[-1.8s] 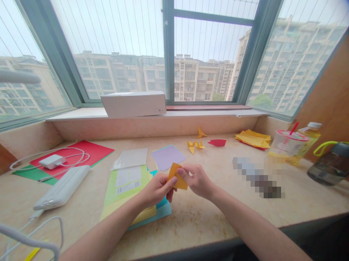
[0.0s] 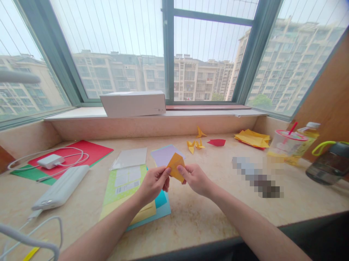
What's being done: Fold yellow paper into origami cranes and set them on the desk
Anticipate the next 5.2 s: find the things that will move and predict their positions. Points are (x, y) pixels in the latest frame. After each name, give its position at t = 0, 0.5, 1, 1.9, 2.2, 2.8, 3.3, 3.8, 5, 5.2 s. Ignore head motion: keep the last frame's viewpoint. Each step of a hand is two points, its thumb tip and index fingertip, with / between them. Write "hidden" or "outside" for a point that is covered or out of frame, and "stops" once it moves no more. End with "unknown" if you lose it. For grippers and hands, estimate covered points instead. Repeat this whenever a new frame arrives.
folded yellow origami paper: (176, 167) (174, 165) (172, 170) (176, 178) (176, 178) (172, 171) (169, 169) (168, 168) (175, 169) (174, 166)
left hand: (173, 169)/(170, 183) (172, 168)/(170, 181) (176, 173)/(175, 181) (179, 177)/(174, 194) (178, 176)/(176, 190) (174, 170)/(170, 186) (172, 167)/(170, 183) (171, 167)/(168, 184) (171, 166)/(172, 165) (170, 165)/(170, 162)
right hand: (178, 167)/(179, 181) (180, 164)/(183, 178) (179, 169)/(181, 180) (176, 174)/(183, 182) (176, 171)/(182, 182) (177, 169)/(177, 178) (178, 168)/(181, 177) (178, 168)/(179, 178) (181, 165)/(181, 153) (179, 167)/(178, 157)

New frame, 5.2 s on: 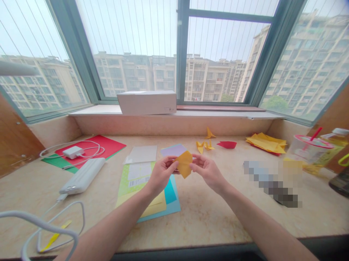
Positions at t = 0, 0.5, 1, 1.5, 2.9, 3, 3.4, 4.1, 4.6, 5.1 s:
left hand: (181, 162)/(181, 160) (185, 168)/(185, 162) (186, 170)/(187, 163) (184, 165)/(185, 160) (185, 168)/(183, 160) (184, 167)/(182, 159) (186, 169)/(181, 158) (187, 172)/(186, 169) (188, 171)/(187, 170) (187, 170)/(188, 173)
right hand: (190, 165)/(189, 155) (190, 166)/(190, 156) (190, 166)/(191, 159) (187, 168)/(185, 165) (193, 160)/(188, 167) (194, 160)/(188, 167) (192, 161)/(184, 167) (189, 165)/(188, 156) (189, 166)/(189, 162) (188, 168)/(187, 172)

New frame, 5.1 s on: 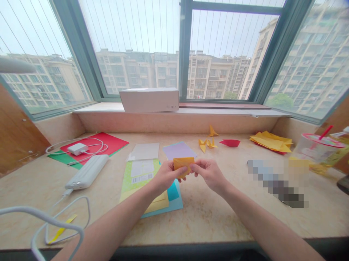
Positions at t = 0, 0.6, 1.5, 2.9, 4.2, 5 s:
folded yellow origami paper: (184, 165) (189, 156) (186, 164) (189, 162) stops
left hand: (190, 168)/(190, 170) (178, 154)/(184, 161) (185, 162)/(189, 160) (187, 163)/(183, 168) (189, 166)/(185, 171) (188, 165)/(185, 162)
right hand: (190, 165)/(190, 169) (199, 155)/(193, 159) (190, 165)/(188, 161) (192, 162)/(188, 161) (191, 165)/(189, 163) (191, 163)/(187, 165)

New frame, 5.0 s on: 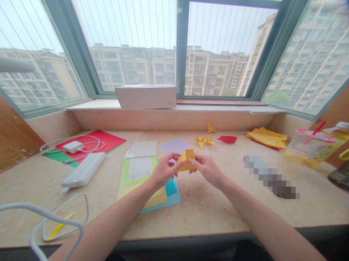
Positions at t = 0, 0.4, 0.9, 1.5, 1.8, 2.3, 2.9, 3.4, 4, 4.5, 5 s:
folded yellow origami paper: (187, 160) (184, 161) (184, 160) (183, 159) (181, 159) (184, 164) (185, 165) (185, 167) (184, 168) (185, 165) (185, 165)
left hand: (185, 162)/(183, 159) (179, 155)/(180, 164) (182, 159)/(183, 160) (178, 154)/(176, 149) (176, 154)/(179, 154) (179, 159)/(184, 154) (187, 173)/(189, 153) (181, 168)/(188, 157) (185, 162)/(189, 160) (181, 157)/(188, 157) (177, 155)/(185, 155)
right hand: (189, 160)/(184, 162) (189, 162)/(188, 150) (187, 164)/(185, 153) (192, 159)/(188, 154) (190, 163)/(185, 157) (192, 163)/(186, 158) (194, 162)/(188, 161) (192, 163)/(187, 161) (192, 164)/(186, 160) (193, 164)/(183, 158) (189, 166)/(183, 158)

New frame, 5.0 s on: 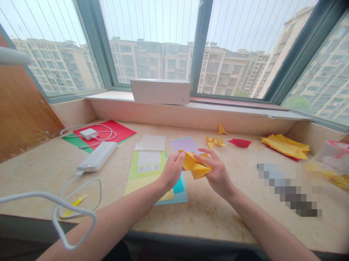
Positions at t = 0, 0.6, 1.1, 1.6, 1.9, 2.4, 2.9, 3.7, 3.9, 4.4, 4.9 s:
folded yellow origami paper: (196, 164) (199, 163) (201, 164) (200, 165) (200, 164) (200, 162) (201, 170) (202, 161) (203, 160) (210, 156) (213, 155)
left hand: (188, 152)/(196, 154) (186, 149)/(194, 153) (191, 152)/(196, 155) (189, 152)/(192, 152) (189, 151)/(192, 151) (188, 150)/(192, 150) (201, 167)/(203, 169) (199, 161)/(200, 159) (200, 162)/(201, 159) (202, 165)/(203, 163) (197, 158)/(197, 168)
right hand: (199, 165)/(194, 156) (204, 161)/(198, 156) (205, 162)/(200, 158) (204, 163)/(199, 159) (205, 162)/(199, 159) (205, 161)/(202, 158) (204, 166)/(201, 167) (212, 153)/(209, 147) (214, 150)/(209, 148) (222, 145)/(217, 143) (224, 144)/(219, 142)

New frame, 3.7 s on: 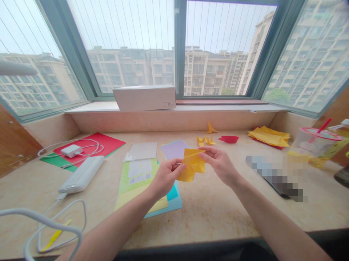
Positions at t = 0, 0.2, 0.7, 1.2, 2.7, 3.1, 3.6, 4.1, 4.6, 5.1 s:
folded yellow origami paper: (191, 164) (193, 164) (199, 158) (202, 157) (182, 165) (190, 174) (185, 175) (184, 174) (177, 164) (181, 160)
left hand: (188, 165)/(190, 163) (189, 166)/(191, 163) (191, 168)/(194, 166) (187, 162)/(188, 172) (184, 162)/(186, 160) (193, 173)/(191, 170) (185, 163)/(186, 166) (181, 159)/(183, 167) (171, 153)/(173, 154) (174, 155)/(173, 156)
right hand: (200, 155)/(197, 150) (202, 152)/(198, 150) (209, 145)/(205, 144) (211, 145)/(207, 143) (189, 167)/(192, 157) (193, 163)/(192, 162) (187, 173)/(180, 165) (186, 174)/(177, 164) (185, 173)/(180, 161) (193, 164)/(186, 159)

